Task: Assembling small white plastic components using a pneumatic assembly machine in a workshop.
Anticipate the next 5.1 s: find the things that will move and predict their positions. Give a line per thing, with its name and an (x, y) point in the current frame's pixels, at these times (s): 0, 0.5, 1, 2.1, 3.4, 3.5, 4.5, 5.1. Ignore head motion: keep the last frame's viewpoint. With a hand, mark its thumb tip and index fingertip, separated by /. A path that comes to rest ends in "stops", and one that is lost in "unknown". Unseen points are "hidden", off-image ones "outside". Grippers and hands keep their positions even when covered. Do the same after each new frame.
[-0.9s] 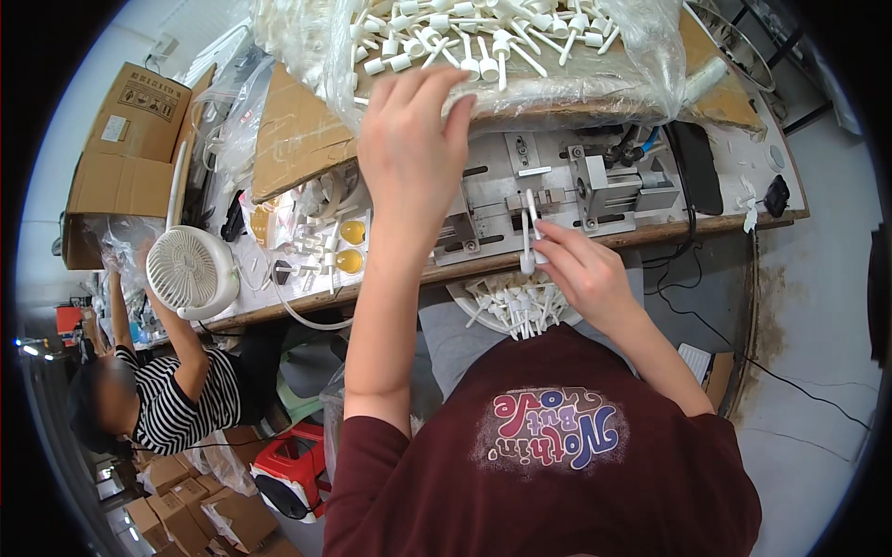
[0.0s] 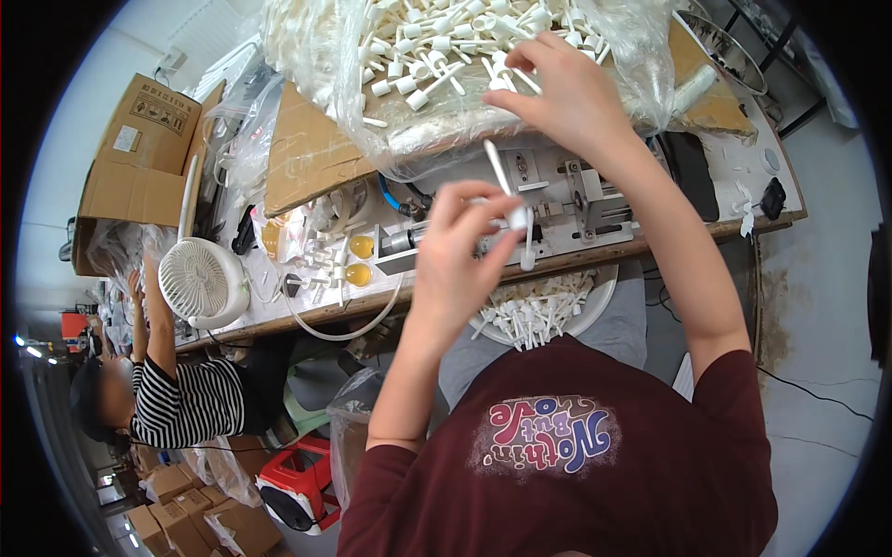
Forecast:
white plastic stemmed cap: (506, 188) (530, 211) (532, 223) hidden hidden hidden hidden hidden
white plastic stemmed cap: hidden hidden hidden (559, 230) (528, 232) (528, 232) (528, 232) hidden
bunch of white plastic stemmed caps: hidden (508, 67) (557, 68) (627, 253) (588, 255) (588, 255) (577, 285) (613, 246)
white plastic stemmed cap: hidden hidden hidden hidden (571, 276) (570, 275) hidden (524, 217)
left hand: (512, 230)/(516, 201) (531, 265)/(535, 244) (531, 272)/(535, 247) (543, 269)/(538, 234) (572, 301)/(570, 269) (569, 299)/(567, 268) (578, 308)/(567, 270) (533, 261)/(535, 244)
right hand: (495, 99)/(514, 66) (513, 81)/(527, 70) (537, 78)/(559, 80) (610, 257)/(604, 260) (570, 250)/(562, 250) (570, 250)/(562, 250) (569, 273)/(556, 233) (622, 246)/(609, 227)

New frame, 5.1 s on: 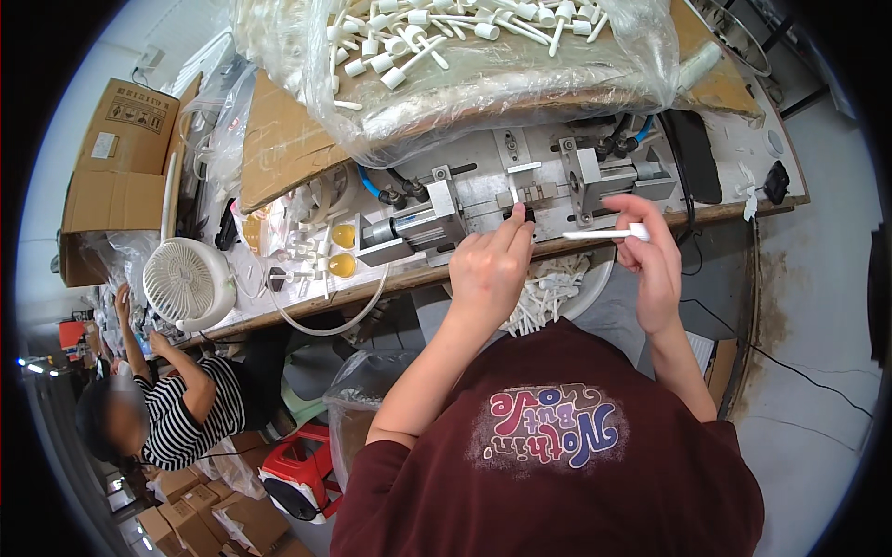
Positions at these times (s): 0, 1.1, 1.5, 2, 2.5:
bunch of white plastic stemmed caps: (613, 233) (580, 235) (536, 225) (514, 201) hidden
left hand: (527, 246)/(528, 227) outside unknown
right hand: (624, 232)/(609, 211) (570, 275)/(575, 236) (540, 268)/(540, 241) (532, 248)/(522, 231) (520, 242)/(522, 218)

